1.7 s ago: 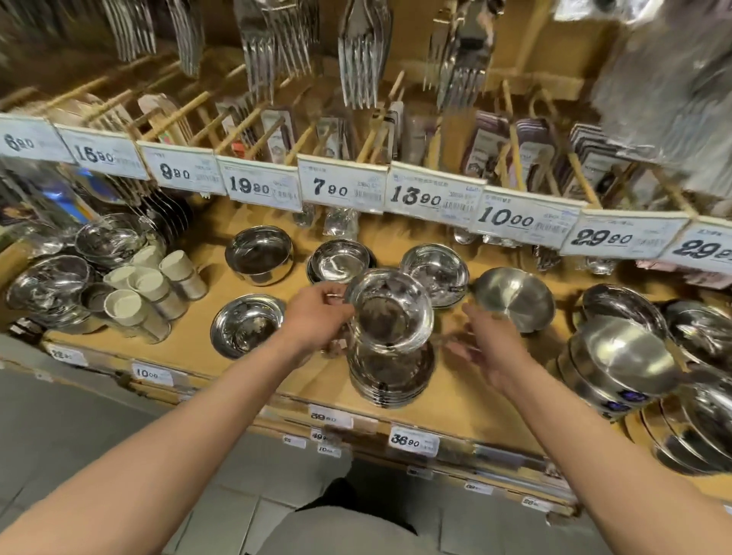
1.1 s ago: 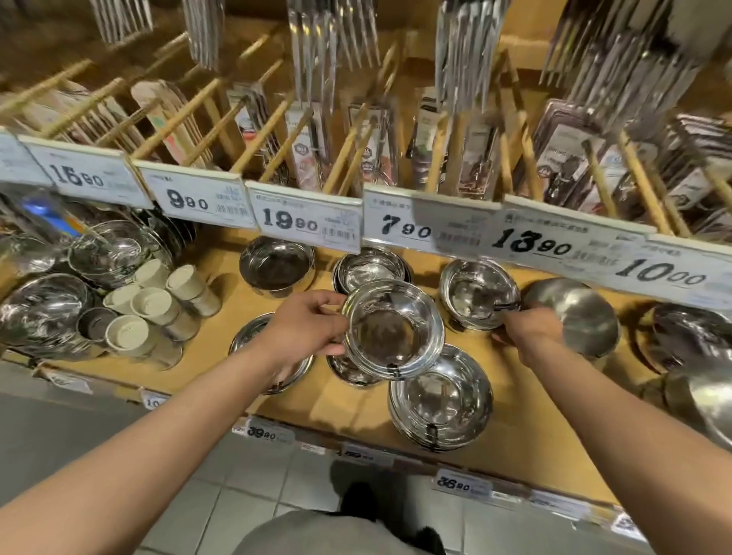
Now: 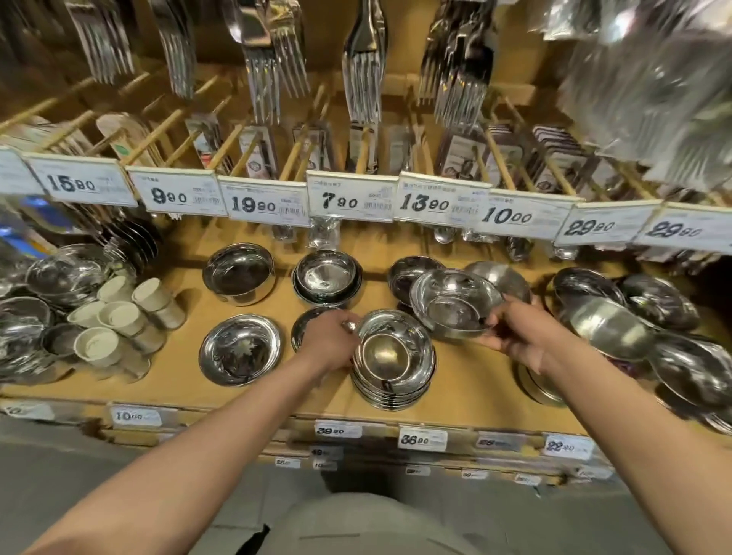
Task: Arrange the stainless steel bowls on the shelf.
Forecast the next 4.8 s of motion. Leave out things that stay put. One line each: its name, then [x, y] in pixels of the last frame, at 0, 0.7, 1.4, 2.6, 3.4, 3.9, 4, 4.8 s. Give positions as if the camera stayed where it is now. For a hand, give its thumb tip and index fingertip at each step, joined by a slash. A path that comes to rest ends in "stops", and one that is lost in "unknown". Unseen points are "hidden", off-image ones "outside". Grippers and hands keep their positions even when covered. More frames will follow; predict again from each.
wide-rimmed shiny steel bowl: [455, 302] [399, 309] [394, 340] [394, 350] stops
left hand: [365, 337]/[367, 325] [368, 312]/[371, 303] [347, 331]/[362, 315] [352, 344]/[360, 340] [354, 349]/[355, 330] [346, 336]/[355, 339] [348, 335]/[358, 338] [360, 328]/[367, 333]
right hand: [488, 332]/[481, 301] [431, 315]/[437, 312] [422, 360]/[435, 349] [428, 356]/[430, 350] [432, 355]/[427, 341] [430, 350]/[425, 344] [430, 350]/[426, 345] [436, 341]/[419, 341]

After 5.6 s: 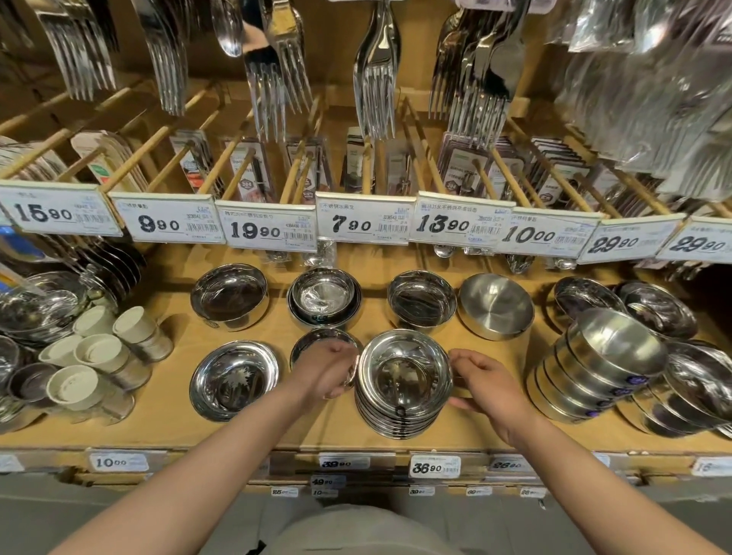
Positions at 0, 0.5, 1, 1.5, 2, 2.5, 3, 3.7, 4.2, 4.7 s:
deep polished steel bowl: [421, 300] [421, 300] [427, 299] [464, 289] [441, 296] [291, 321] [208, 378] stops
wide-rimmed shiny steel bowl: [234, 380] [234, 380] [234, 380] [237, 381] [237, 379] [196, 383] [76, 381] [212, 337] [414, 346] [404, 363]
left hand: [359, 347]/[365, 359] [296, 357]/[304, 356] [228, 394]/[236, 389] [235, 428]/[242, 419] [222, 417]/[222, 429] [160, 408]/[161, 404] [10, 424]/[8, 407] [164, 366]/[172, 346] [384, 368]/[379, 339] [364, 360]/[373, 367]
right hand: [453, 359]/[438, 359] [444, 315]/[441, 321] [440, 316]/[442, 321] [483, 312]/[483, 315] [471, 325]/[462, 320] [320, 347]/[314, 348] [232, 394]/[233, 394] [285, 323]/[270, 338] [454, 363]/[458, 341] [445, 374]/[433, 361]

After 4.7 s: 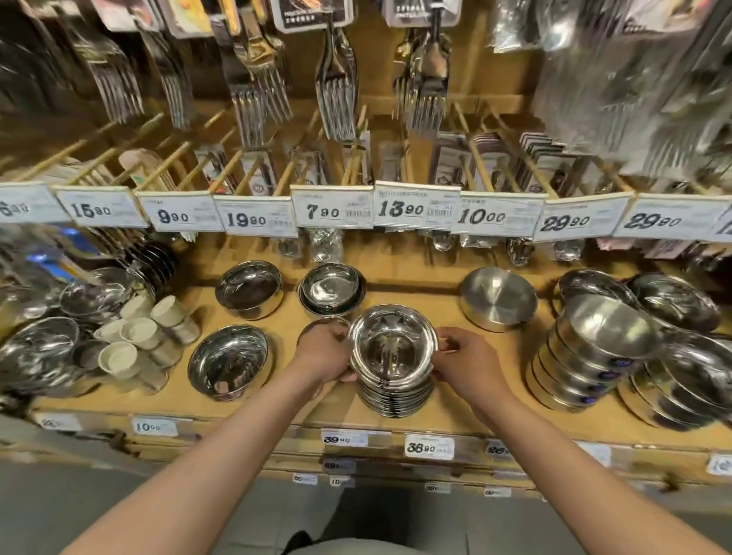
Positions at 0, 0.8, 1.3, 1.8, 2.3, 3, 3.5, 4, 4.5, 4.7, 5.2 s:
brushed matte steel bowl: [498, 299] [498, 299] [498, 298] [492, 309] [441, 324] stops
small straight-sided steel bowl with sticker: [331, 287] [331, 287] [331, 287] [331, 287] [333, 291] [311, 305] [326, 331] [324, 334] [315, 329] [306, 313] [366, 323]
small straight-sided steel bowl with sticker: [317, 334] [317, 334] [317, 334] [317, 334] [317, 334] [317, 334] [317, 334] [326, 362] [318, 358] [309, 344] [368, 372]
left hand: [355, 340]/[364, 348] [353, 349]/[355, 352] [301, 330]/[310, 327] [294, 317]/[299, 313] [317, 295]/[304, 290] [292, 316]/[288, 317] [307, 345]/[303, 345] [313, 356]/[318, 358] [304, 353]/[307, 349] [294, 338]/[296, 337] [338, 359]/[349, 345]
right hand: [430, 355]/[419, 343] [441, 348]/[433, 342] [486, 312]/[497, 326] [484, 322]/[502, 330] [452, 346]/[454, 357] [468, 346]/[462, 354] [496, 374]/[492, 379] [498, 373]/[494, 378] [506, 387]/[503, 390] [506, 373]/[502, 376] [405, 338]/[410, 313]

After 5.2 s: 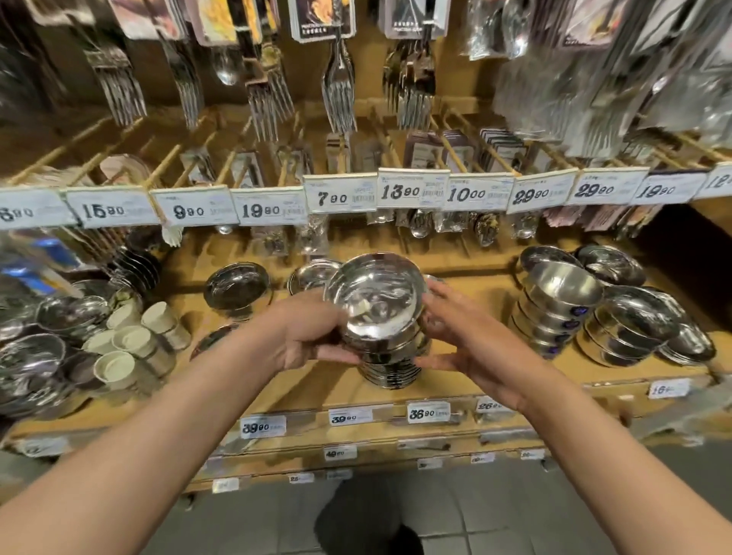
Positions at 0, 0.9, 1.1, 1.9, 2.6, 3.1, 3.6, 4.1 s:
small straight-sided steel bowl with sticker: [375, 296] outside outside [710, 261] [648, 285] [630, 296] [636, 291] [627, 291]
small straight-sided steel bowl with sticker: [381, 339] outside outside [678, 303] [633, 323] [618, 333] stops
left hand: [353, 331]/[359, 320] outside outside [704, 241]/[708, 260] [658, 261]/[673, 276] [645, 275]/[647, 284] [655, 278]/[664, 290] [634, 290]/[633, 296]
right hand: [418, 298]/[413, 282] outside outside outside [700, 260]/[668, 263] [679, 271]/[649, 279] [683, 274]/[668, 279] [684, 277]/[658, 270]

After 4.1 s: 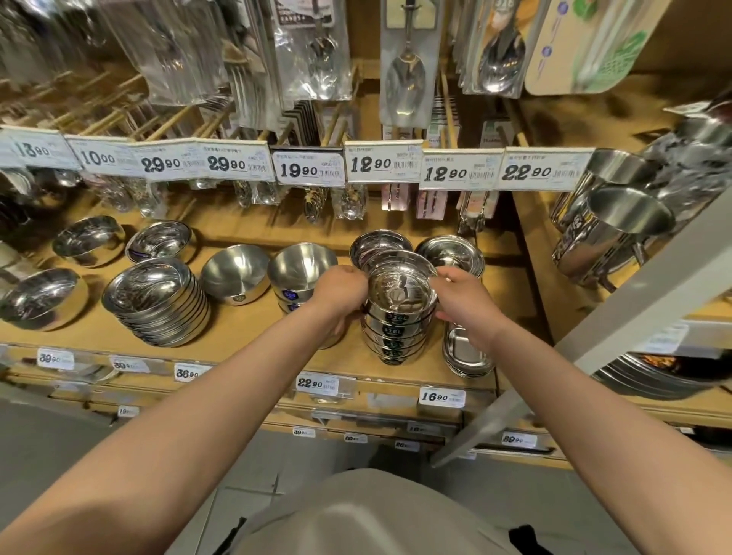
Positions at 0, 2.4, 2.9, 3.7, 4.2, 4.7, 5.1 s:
polished steel bowl with sticker: [379, 246] [379, 258] [365, 252] [342, 243] [326, 240] [304, 237] [284, 236]
large wide-rimmed nested steel bowls: [450, 256] [448, 269] [447, 271] [437, 266] [452, 263] [469, 271] [482, 283]
left hand: [359, 282]/[371, 289] [349, 256]/[354, 257] unknown
right hand: [433, 277]/[430, 267] [469, 280]/[475, 283] [470, 277]/[475, 283] [460, 263]/[463, 270] [470, 264]/[475, 274] [481, 278]/[489, 291] [495, 298]/[488, 307]

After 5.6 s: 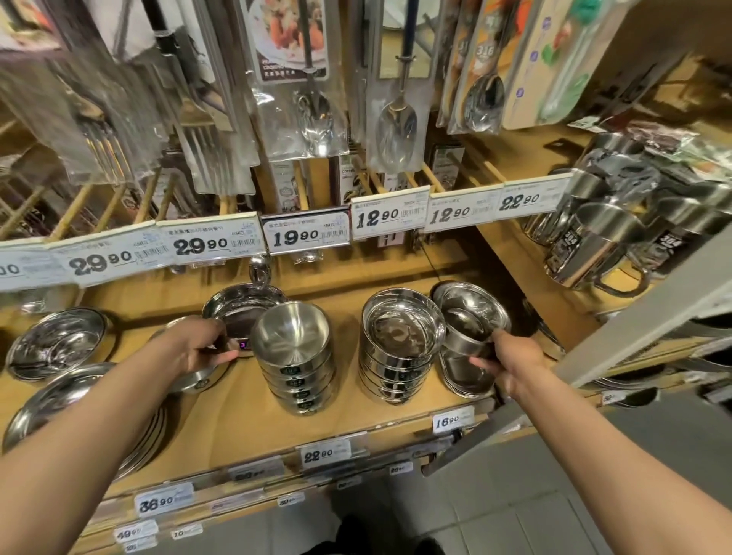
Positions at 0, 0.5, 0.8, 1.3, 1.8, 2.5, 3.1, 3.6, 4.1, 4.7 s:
polished steel bowl with sticker: [242, 312] [221, 319] [214, 332] [200, 361] [188, 409] [131, 533] outside outside outside outside
large wide-rimmed nested steel bowls: [470, 317] [473, 314] [475, 316] [483, 316] [497, 351] [404, 459] outside [49, 511] [7, 418] outside
left hand: [227, 334]/[235, 334] [211, 343]/[218, 344] [200, 354]/[210, 353] [185, 385]/[200, 381] [170, 449]/[186, 439] outside outside outside outside outside
right hand: [487, 333]/[483, 339] [486, 341]/[480, 335] [489, 349]/[488, 342] [498, 360]/[488, 351] [518, 394]/[507, 381] [453, 492]/[438, 471] outside [104, 530]/[78, 515] [50, 429]/[36, 413] outside

